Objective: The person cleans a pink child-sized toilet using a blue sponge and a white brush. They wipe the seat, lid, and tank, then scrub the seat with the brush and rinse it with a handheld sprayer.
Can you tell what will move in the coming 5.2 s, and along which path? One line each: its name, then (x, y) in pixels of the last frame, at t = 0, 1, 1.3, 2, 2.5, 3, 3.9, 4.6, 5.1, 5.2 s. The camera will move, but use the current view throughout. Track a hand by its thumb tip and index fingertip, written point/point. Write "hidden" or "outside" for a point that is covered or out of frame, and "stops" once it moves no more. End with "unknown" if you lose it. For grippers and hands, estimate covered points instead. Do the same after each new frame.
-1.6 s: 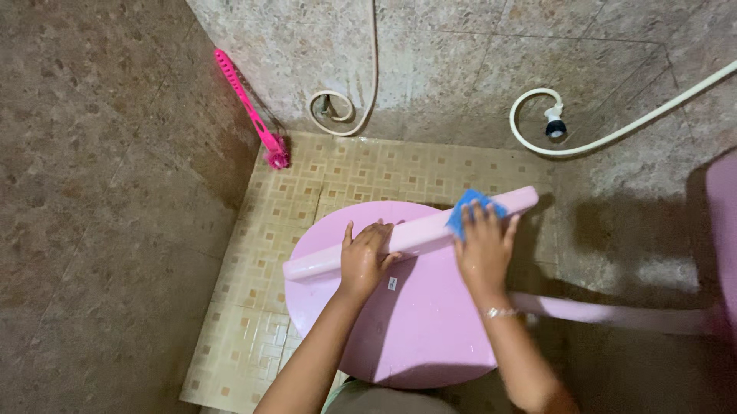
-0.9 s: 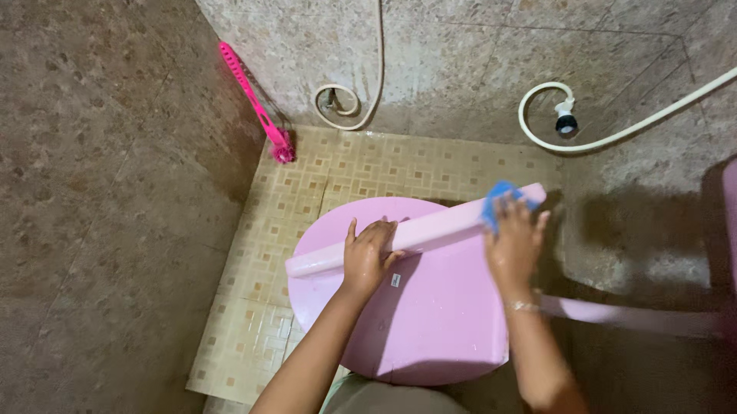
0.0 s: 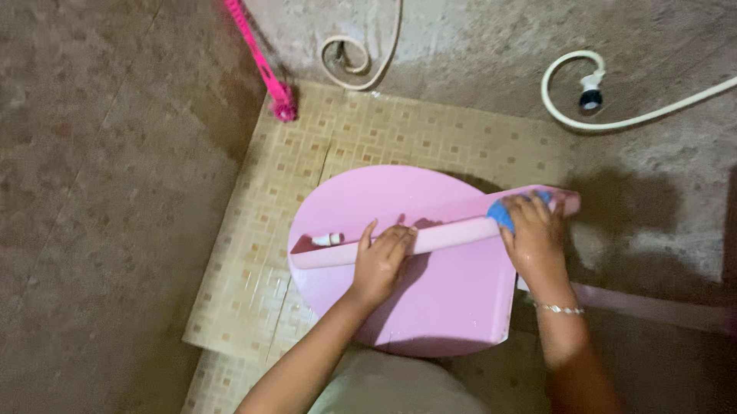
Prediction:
pink toilet tank lid: (435, 229) (436, 239) (442, 236) (446, 245) (451, 275) stops
blue sponge: (516, 209) (472, 276) (471, 276) (474, 292) (541, 307) outside outside outside outside outside
small white plastic pipe fitting: (327, 239) (336, 227) (338, 224) (380, 177) (473, 213) outside hidden hidden hidden hidden
left hand: (403, 256)/(411, 230) (336, 224)/(341, 209) (327, 226)/(332, 217) (378, 194)/(377, 174) (458, 224)/(457, 203) (507, 358)/(512, 327) outside outside outside outside
right hand: (499, 224)/(505, 201) (486, 276)/(471, 269) (486, 278)/(470, 271) (475, 302)/(470, 285) (542, 313)/(544, 315) outside outside outside outside outside

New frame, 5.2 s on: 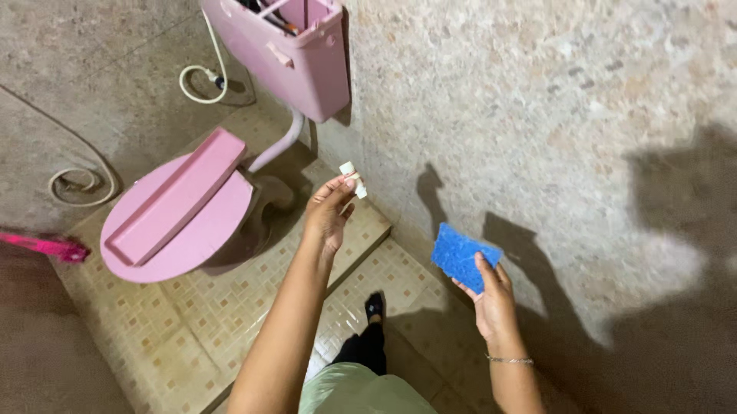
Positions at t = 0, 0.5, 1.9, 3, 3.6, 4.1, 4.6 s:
blue sponge: (465, 258) (425, 194) (422, 174) (424, 172) (381, 190) (320, 218) (294, 232)
small white plastic pipe fitting: (354, 179) (342, 76) (350, 71) (355, 86) stops
left hand: (351, 183)/(350, 178) (344, 110)/(351, 109) (341, 104)/(349, 103) (328, 106)/(340, 108) (274, 215)/(281, 219) (227, 274)/(232, 272) (229, 270)/(222, 267)
right hand: (481, 259)/(472, 253) (440, 197)/(432, 193) (438, 172)/(427, 172) (440, 171)/(429, 171) (393, 184)/(386, 188) (327, 208)/(323, 209) (300, 224)/(299, 224)

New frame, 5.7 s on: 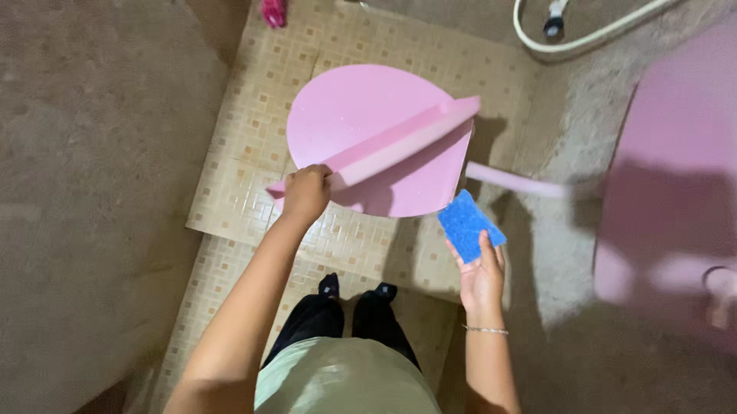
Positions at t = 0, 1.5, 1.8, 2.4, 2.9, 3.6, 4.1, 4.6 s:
pink toilet tank lid: (378, 151) (364, 179) (378, 171) (372, 206) (374, 215) (373, 227) (372, 234) (369, 238)
blue sponge: (470, 225) (439, 159) (450, 162) (454, 158) (458, 138) (389, 153) (420, 154) (425, 151)
left hand: (324, 182)/(329, 175) (325, 203)/(287, 109) (353, 161)/(329, 92) (370, 178)/(345, 124) (377, 195)/(349, 149) (374, 187)/(351, 135) (377, 195)/(358, 144) (371, 200)/(354, 146)
right hand: (486, 233)/(480, 222) (396, 174)/(432, 133) (407, 176)/(447, 130) (448, 196)/(445, 169) (431, 177)/(430, 155) (379, 187)/(363, 159) (380, 191)/(379, 158) (392, 193)/(392, 162)

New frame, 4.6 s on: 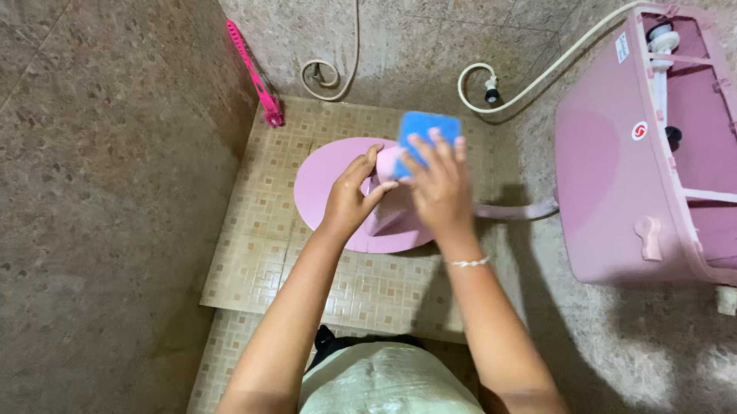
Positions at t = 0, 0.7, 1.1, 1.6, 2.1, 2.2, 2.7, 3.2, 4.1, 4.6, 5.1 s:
pink toilet tank lid: (397, 193) (406, 187) (404, 185) (400, 190) (399, 182) (401, 184) (393, 189) (395, 190) (405, 182) stops
blue sponge: (426, 143) (447, 127) (441, 137) (424, 150) (432, 145) (431, 146) (414, 154) (418, 157) (445, 159) (452, 158) (445, 153)
left hand: (392, 188)/(379, 148) (395, 189)/(382, 150) (401, 169)/(381, 134) (399, 173)/(386, 139) (389, 172)/(376, 138) (391, 173)/(377, 139) (395, 178)/(382, 142) stops
right hand: (408, 177)/(406, 151) (430, 153)/(429, 132) (428, 154)/(434, 136) (429, 175)/(415, 157) (436, 164)/(426, 140) (434, 167)/(424, 142) (415, 178)/(403, 157) (418, 180)/(406, 161) (449, 182)/(446, 150) (452, 178)/(449, 151) (448, 175)/(444, 145)

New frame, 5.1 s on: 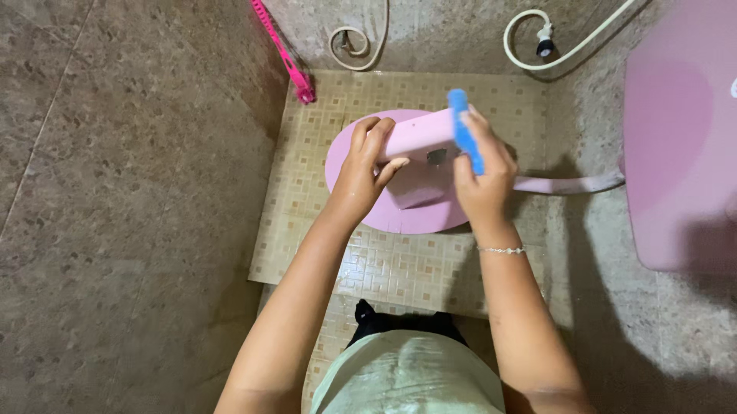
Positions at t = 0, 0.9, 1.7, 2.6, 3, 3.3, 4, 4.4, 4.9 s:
blue sponge: (465, 130) (447, 127) (450, 122) (473, 146) (468, 144) (447, 113) (458, 148) (457, 146) (459, 137)
right hand: (469, 155)/(464, 121) (441, 162)/(430, 134) (447, 148)/(437, 122) (471, 143)/(472, 122) (471, 140)/(472, 117) (462, 134)/(456, 108) (464, 142)/(474, 121) (463, 149)/(474, 122) (463, 142)/(474, 119)

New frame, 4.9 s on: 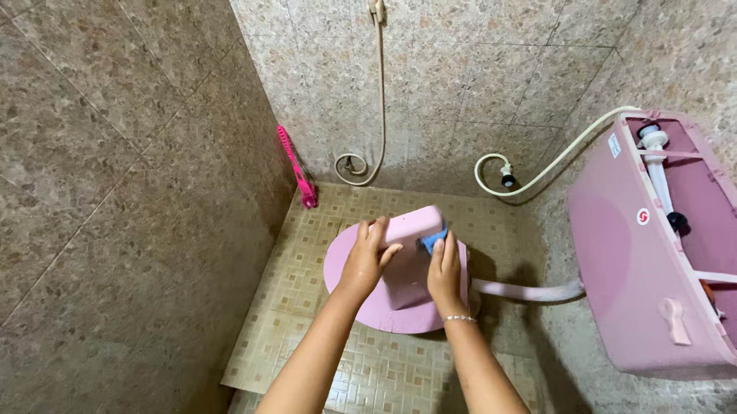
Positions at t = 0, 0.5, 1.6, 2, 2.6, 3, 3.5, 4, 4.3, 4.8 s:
pink toilet tank lid: (410, 261) (385, 270) (378, 268) (378, 269) (377, 270) (386, 271) (396, 269) (381, 269) (387, 272) (360, 268)
blue sponge: (435, 238) (408, 248) (398, 257) (393, 248) (392, 243) (423, 266) (438, 266) (421, 272) (429, 285) (414, 323)
left hand: (400, 246)/(385, 218) (364, 246)/(372, 216) (370, 260)/(385, 226) (370, 259)/(384, 226) (370, 259)/(382, 223) (389, 275)/(332, 211) (433, 288)/(355, 249) (431, 304)/(391, 256) (418, 320)/(383, 263) (375, 286)/(402, 295)
right hand: (438, 243)/(446, 225) (408, 258)/(418, 234) (401, 255)/(398, 249) (397, 248)/(395, 239) (396, 243)/(393, 236) (422, 256)/(415, 255) (436, 258)/(427, 253) (412, 262)/(412, 260) (424, 274)/(422, 273) (412, 319)/(410, 312)

